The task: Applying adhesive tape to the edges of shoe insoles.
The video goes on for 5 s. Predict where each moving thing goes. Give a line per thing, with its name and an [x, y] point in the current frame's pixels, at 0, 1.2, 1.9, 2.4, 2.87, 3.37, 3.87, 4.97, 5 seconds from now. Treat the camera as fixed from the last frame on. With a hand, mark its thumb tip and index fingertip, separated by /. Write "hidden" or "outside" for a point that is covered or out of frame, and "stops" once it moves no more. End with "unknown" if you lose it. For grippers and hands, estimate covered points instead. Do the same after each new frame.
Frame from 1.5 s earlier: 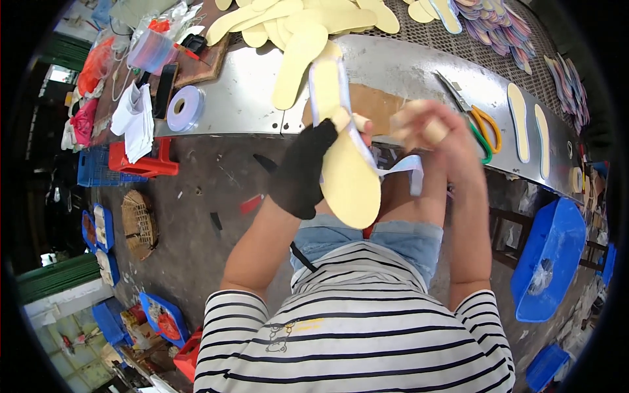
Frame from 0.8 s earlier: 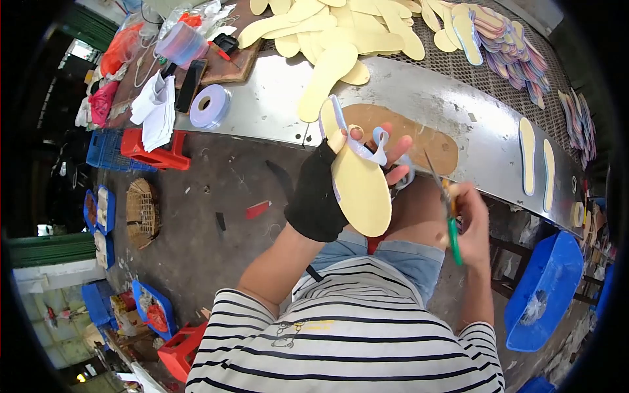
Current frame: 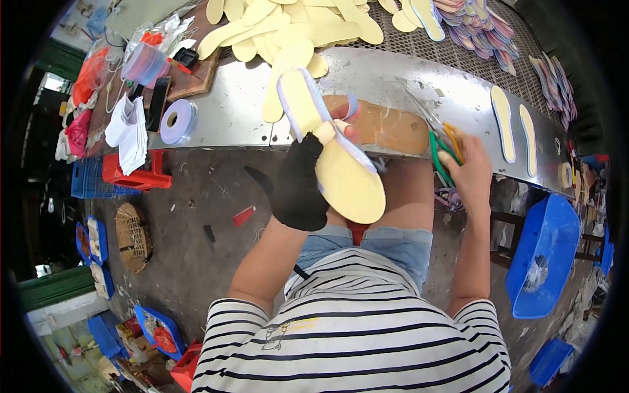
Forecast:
yellow insole: [332, 149] [370, 164] [363, 165] [395, 182] [359, 142] [362, 131] [378, 100] [527, 136] [527, 136]
strip of lavender tape: [351, 106] hidden hidden hidden hidden hidden hidden [396, 118] [393, 117]
left hand: [321, 128]/[343, 119] [373, 117]/[379, 117] [358, 89]/[368, 94] [380, 122]/[383, 129] [338, 91]/[345, 94] [352, 101]/[367, 108] [368, 126]/[376, 117] [362, 129]/[365, 122] [363, 130]/[365, 124]
right hand: [443, 156]/[456, 152] [387, 116]/[399, 125] [379, 154]/[378, 154] [393, 114]/[393, 124] [382, 150]/[380, 159] [382, 153]/[379, 158] [403, 140]/[398, 137] [386, 135]/[390, 115] [383, 128]/[385, 111]

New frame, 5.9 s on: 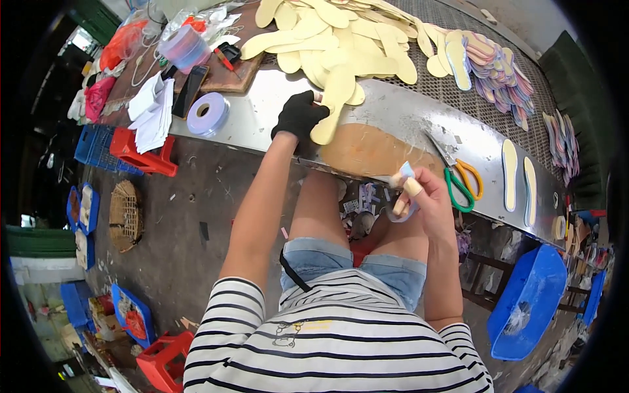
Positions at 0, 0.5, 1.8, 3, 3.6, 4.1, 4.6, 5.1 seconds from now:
yellow insole: [333, 102] [379, 154] [391, 178] [371, 147] [349, 135] [368, 135] [368, 127] [359, 120]
strip of lavender tape: [404, 192] [424, 193] [412, 156] [390, 141] [377, 165] [385, 165] [386, 158] [385, 152]
left hand: [329, 110]/[321, 104] [367, 140]/[362, 122] [401, 162]/[403, 143] [384, 152]/[386, 128] [361, 124]/[366, 113] [386, 149]/[380, 135] [383, 135]/[381, 132] [372, 119]/[366, 109]
right hand: [407, 183]/[402, 183] [425, 176]/[423, 169] [403, 164]/[405, 164] [389, 156]/[386, 152] [390, 186]/[386, 186] [381, 175]/[386, 182] [387, 167]/[389, 174] [382, 184]/[382, 177]

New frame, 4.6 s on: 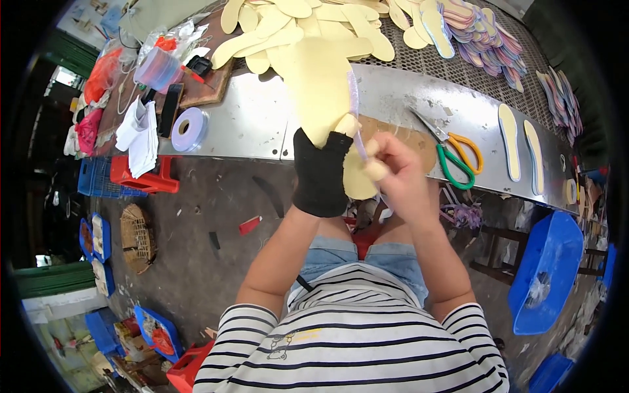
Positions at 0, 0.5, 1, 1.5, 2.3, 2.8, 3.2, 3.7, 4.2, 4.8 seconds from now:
yellow insole: [332, 116] [323, 110] [357, 190] [337, 211] [339, 174] [344, 159] [332, 159] [330, 174] [322, 181] [315, 198]
scissors with green and orange handles: [449, 147] [449, 147] [449, 147] [449, 147] [449, 147] [449, 147] [449, 147] [437, 137] [445, 144] [362, 229]
strip of lavender tape: [361, 145] [360, 139] [393, 177] [386, 175] [354, 158] [345, 128] [346, 144] [346, 161] [335, 159] [321, 171]
left hand: [351, 121]/[350, 119] [336, 107]/[331, 96] [353, 206]/[357, 190] [354, 208]/[364, 186] [359, 137]/[357, 129] [358, 150]/[364, 134] [329, 129]/[345, 132] [334, 151]/[338, 141] [308, 150]/[316, 142] [300, 166]/[307, 164]
right hand: [364, 155]/[369, 162] [363, 174]/[362, 166] [392, 167]/[394, 157] [427, 183]/[427, 170] [375, 171]/[375, 166] [365, 161]/[365, 154] [382, 171]/[378, 163] [430, 142]/[436, 129] [465, 167]/[467, 146] [357, 248]/[374, 226]

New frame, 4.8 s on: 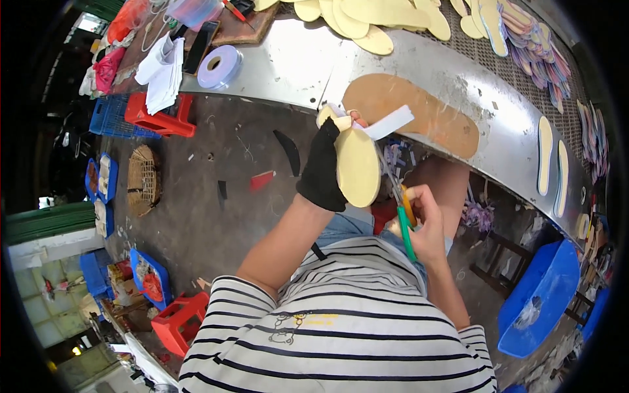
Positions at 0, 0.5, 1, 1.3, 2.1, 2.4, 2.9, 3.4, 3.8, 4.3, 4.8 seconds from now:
yellow insole: [353, 157] [356, 151] [384, 128] [400, 125] [425, 166] [425, 159] [419, 137] [413, 130] [427, 141] [422, 157] [418, 182]
scissors with green and orange handles: [401, 200] [456, 167] [489, 118] stops
strip of lavender tape: [366, 130] [338, 102] [386, 89] [409, 88] [448, 164] [445, 159] [439, 117] [432, 107] [445, 96] [442, 145] [448, 167]
left hand: [344, 120]/[351, 119] [367, 136]/[359, 119] [401, 130]/[394, 104] [394, 108]/[397, 102] [433, 108]/[433, 121] [436, 91]/[436, 103] [415, 58]/[423, 68] [413, 63]/[413, 66] [436, 120]/[435, 122] [431, 103]/[426, 105] [428, 163]/[441, 157]
right hand: [384, 222]/[405, 202] [450, 185]/[467, 181] [411, 164]/[416, 173] [422, 155]/[426, 167] [453, 109]/[451, 123] [451, 116]/[456, 129] [429, 157]/[432, 171] [429, 159]/[433, 169] [442, 143]/[440, 155] [441, 147]/[440, 154] [458, 117]/[446, 114]

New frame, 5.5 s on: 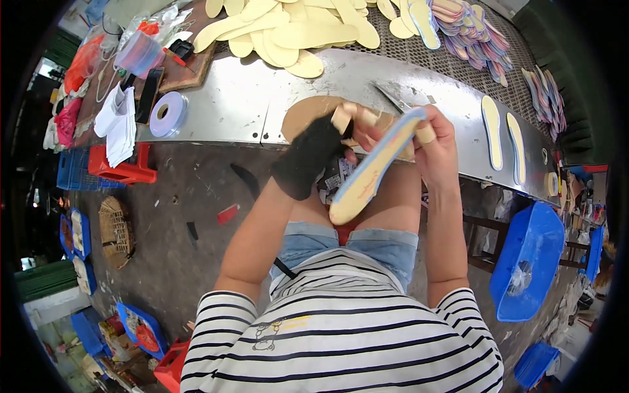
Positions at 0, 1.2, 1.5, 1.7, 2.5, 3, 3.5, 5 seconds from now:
yellow insole: [376, 165] [336, 105] [352, 114] [359, 112] [497, 124] [496, 128] [496, 116] [359, 158]
scissors with green and orange handles: [405, 107] [405, 107] [405, 107] [405, 107] [405, 107] [405, 107] [405, 107] [441, 104]
strip of lavender tape: [388, 140] [353, 138] [360, 150] [363, 150] hidden hidden hidden hidden
left hand: [364, 127]/[368, 132] [342, 136]/[353, 143] [348, 141]/[357, 147] [355, 141]/[362, 143] [196, 257]/[192, 229] [182, 261]/[194, 240] [184, 168]/[210, 152] [366, 161]/[370, 165]
right hand: [414, 121]/[406, 121] [400, 150]/[393, 137] [395, 139]/[391, 148] [395, 142]/[392, 149] [496, 153]/[505, 145] [491, 140]/[503, 131] [495, 137]/[510, 132] [410, 111]/[408, 96]

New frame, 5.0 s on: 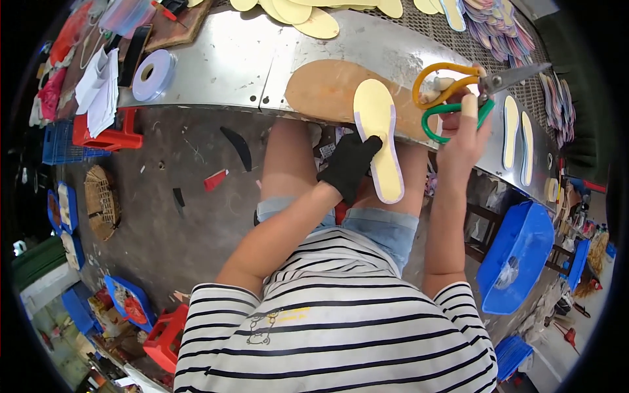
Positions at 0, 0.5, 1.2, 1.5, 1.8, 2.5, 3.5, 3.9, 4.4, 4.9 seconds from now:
yellow insole: [379, 138] [389, 140] [418, 140] [419, 136] [427, 122] [515, 129] [530, 135] stops
scissors with green and orange handles: [472, 90] [442, 98] [441, 95] [432, 85] [461, 92] [464, 98] stops
roll of lavender tape: [153, 76] [153, 76] [153, 76] [153, 76] [153, 76] [153, 76] [348, 67] [353, 84] [331, 89] [294, 115]
left hand: [377, 138]/[380, 142] [383, 164]/[386, 165] [396, 146]/[400, 149] [397, 146]/[402, 148] [373, 140]/[376, 144] [381, 124]/[379, 117] [354, 107]/[325, 59] [367, 125]/[334, 72] [353, 116]/[301, 63] [240, 112]/[266, 82]
right hand: [438, 92]/[435, 75] [435, 108]/[432, 93] [442, 108]/[438, 91] [426, 99]/[423, 86] [453, 103]/[472, 95] [510, 142]/[516, 138] [365, 88]/[372, 79] [392, 108]/[395, 101] [363, 123]/[370, 117] [535, 191]/[537, 184]

